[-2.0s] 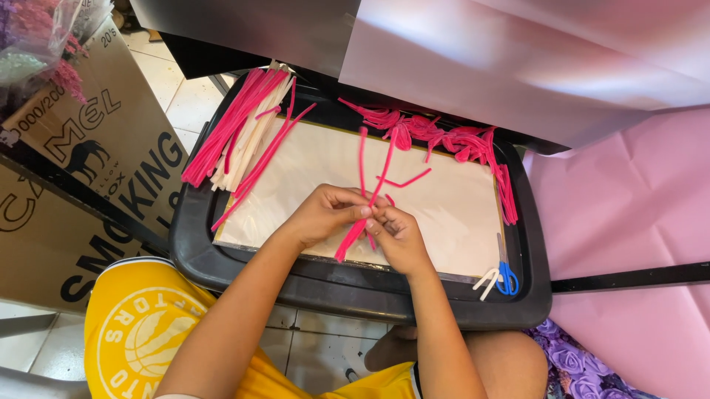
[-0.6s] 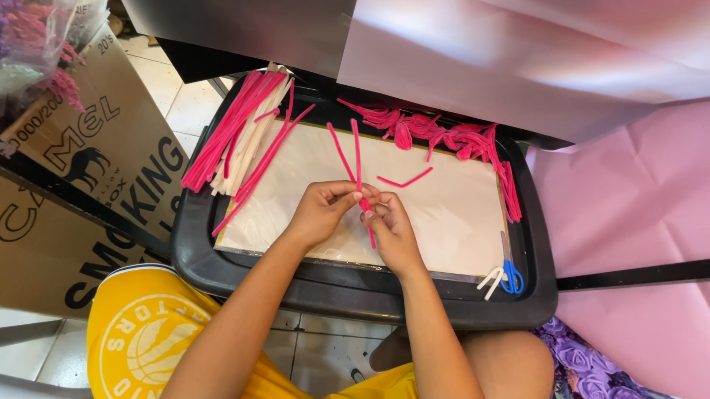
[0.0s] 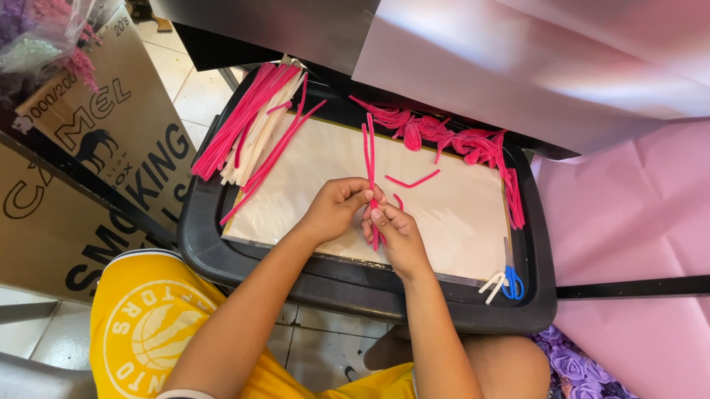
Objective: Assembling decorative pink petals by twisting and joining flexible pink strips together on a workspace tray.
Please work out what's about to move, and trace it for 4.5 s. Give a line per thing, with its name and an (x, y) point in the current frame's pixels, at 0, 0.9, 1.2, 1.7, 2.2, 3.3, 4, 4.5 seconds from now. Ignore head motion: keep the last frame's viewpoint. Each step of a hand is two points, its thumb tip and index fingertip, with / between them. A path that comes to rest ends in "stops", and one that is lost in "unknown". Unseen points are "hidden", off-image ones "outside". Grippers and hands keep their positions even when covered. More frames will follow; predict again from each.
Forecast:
left hand: (372, 192)/(384, 196) (377, 204)/(382, 202) (371, 193)/(373, 195) (374, 197)/(377, 197) (371, 194)/(373, 196) (372, 190)/(375, 202) (377, 200)/(378, 192) (379, 215)/(380, 204)
right hand: (374, 209)/(365, 218) (380, 209)/(372, 224) (374, 210)/(375, 205) (379, 205)/(377, 216) (373, 203)/(362, 208) (370, 205)/(365, 210) (372, 200)/(377, 196) (380, 206)/(381, 205)

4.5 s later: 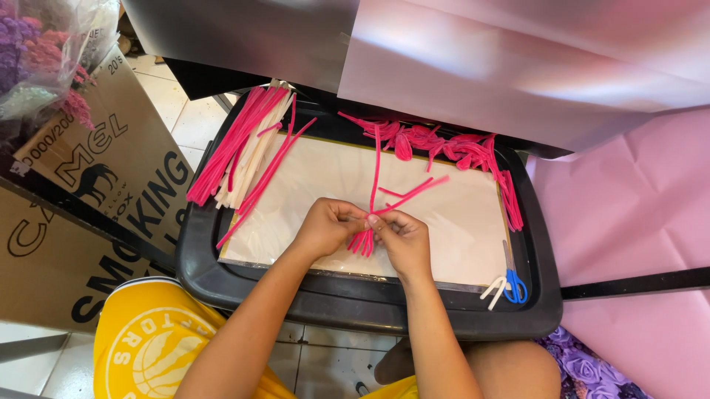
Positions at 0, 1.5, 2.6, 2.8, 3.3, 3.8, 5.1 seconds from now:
pink pipe cleaner petal bundle: (368, 226) (380, 213) (379, 224) (381, 225) stops
left hand: (371, 227)/(372, 216) (378, 210)/(378, 202) (373, 224)/(377, 213) (379, 225)/(372, 202) (377, 230)/(379, 222) (380, 231)/(380, 223) (380, 229)/(387, 224)
right hand: (372, 218)/(374, 217) (378, 219)/(378, 220) (385, 219)/(381, 214) (385, 221)/(382, 215) (385, 222)/(385, 214) (385, 224)/(385, 217) (388, 217)/(391, 213)

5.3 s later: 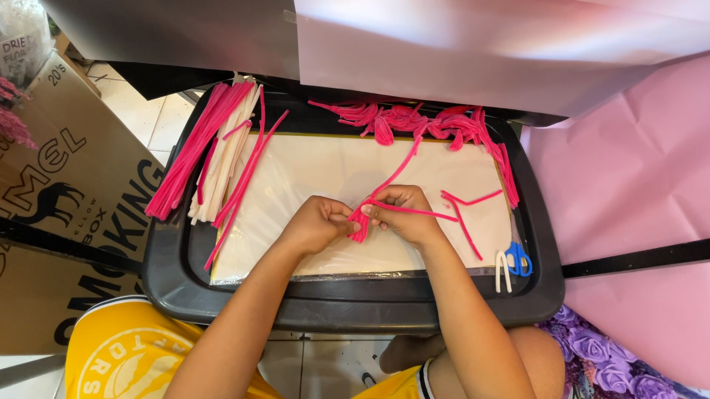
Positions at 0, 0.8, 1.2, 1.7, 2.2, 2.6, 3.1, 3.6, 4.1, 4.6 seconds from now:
right hand: (363, 211)/(367, 206) (364, 217)/(364, 214) (364, 215)/(366, 214) (360, 219)/(362, 218) (362, 215)/(361, 211) (359, 216)/(358, 206) (359, 213)/(359, 208) (365, 209)/(364, 207) (361, 212)/(362, 214) (359, 219)/(357, 219)

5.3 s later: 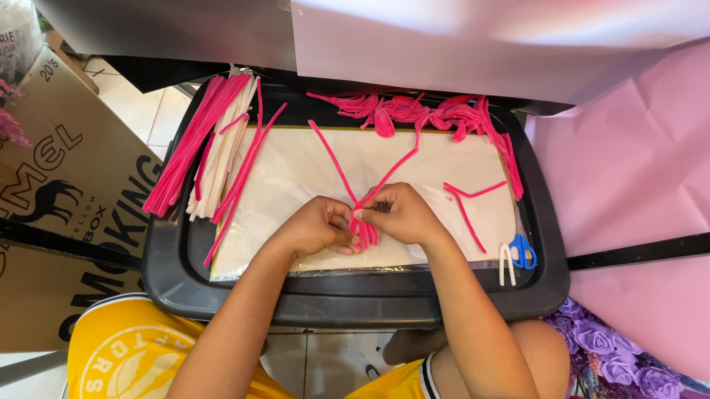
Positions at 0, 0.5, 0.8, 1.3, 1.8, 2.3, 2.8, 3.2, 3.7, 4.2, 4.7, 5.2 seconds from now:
pink pipe cleaner petal bundle: (361, 222) (362, 219) (368, 216) (362, 214) (357, 213) (353, 214) (356, 207) (356, 208) (358, 212) (361, 208) (356, 202) (361, 210)
left hand: (361, 243)/(363, 232) (362, 239)/(364, 227) (368, 225)/(373, 221) (366, 217)/(379, 224) (362, 213)/(374, 221) (362, 214)/(370, 222) (360, 214)/(363, 223) (363, 220)/(373, 225) (366, 221)/(378, 225) (363, 220)/(372, 229) (362, 206)/(370, 224) (369, 215)/(373, 235)
right hand: (359, 219)/(357, 217) (359, 216)/(359, 214) (364, 209)/(362, 208) (356, 205)/(358, 202) (355, 205)/(355, 202) (354, 206)/(354, 209) (356, 200)/(356, 205) (354, 202)/(359, 212) (354, 206)/(361, 214) (353, 205)/(362, 216) (378, 186)/(372, 170) (471, 156)/(404, 213)

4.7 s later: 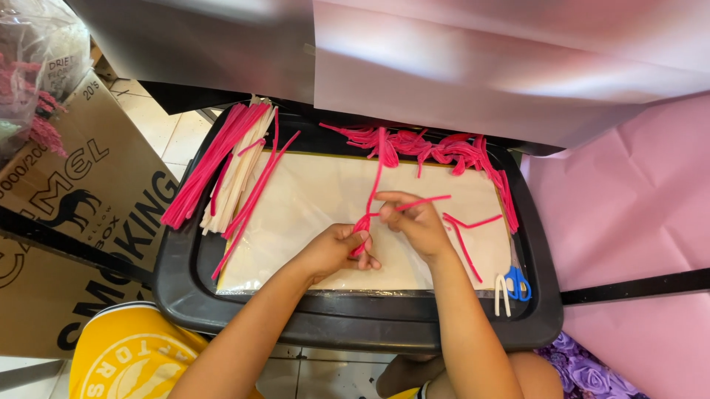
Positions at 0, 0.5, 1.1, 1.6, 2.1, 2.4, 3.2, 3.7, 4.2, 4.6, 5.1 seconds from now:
pink pipe cleaner petal bundle: (362, 227) (366, 235) (371, 243) (369, 251) (368, 253) (366, 252) (371, 244) (379, 217) (352, 199) (342, 207) (344, 216)
left hand: (367, 231)/(374, 249) (373, 239)/(376, 259) (380, 253)/(380, 271) (382, 255)/(380, 274) (379, 254)/(385, 266) (378, 261)/(383, 276) (374, 254)/(372, 269) (357, 211)/(369, 231) (356, 202)/(370, 185) (345, 195)/(371, 194) (348, 203)/(378, 207)
right hand: (383, 213)/(378, 198) (471, 190)/(407, 240) (377, 251)/(378, 240) (372, 246)/(371, 239) (372, 249)/(373, 243) (370, 249)/(368, 243) (376, 239)/(377, 235) (393, 213)/(393, 209) (364, 204)/(365, 209) (351, 213)/(353, 217) (349, 229)/(345, 235)

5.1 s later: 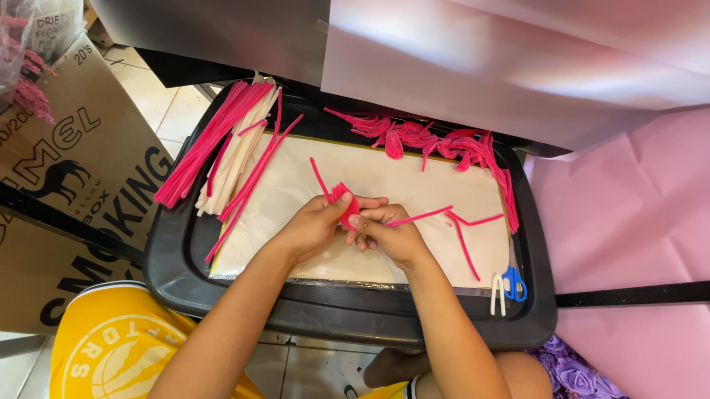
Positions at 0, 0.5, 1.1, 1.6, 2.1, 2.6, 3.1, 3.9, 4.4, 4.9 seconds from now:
pink pipe cleaner petal bundle: (346, 205) (352, 192) (355, 187) (350, 201) (342, 195) (345, 200) (353, 204) (376, 277) (379, 301) (382, 289)
left hand: (351, 192)/(382, 198) (348, 188)/(362, 174) (360, 186)/(371, 208) (360, 196)/(374, 210) (346, 187)/(366, 188) (350, 193)/(366, 186) (362, 202)/(380, 199) (384, 278)/(389, 290) (380, 287)/(378, 298) (398, 281)/(383, 300)
right hand: (350, 218)/(346, 224) (355, 204)/(348, 211) (357, 201)/(352, 209) (350, 232)/(347, 223) (358, 209)/(360, 202) (358, 206)/(353, 213) (356, 214)/(352, 227) (394, 263)/(407, 280) (395, 287)/(417, 297) (399, 274)/(418, 286)

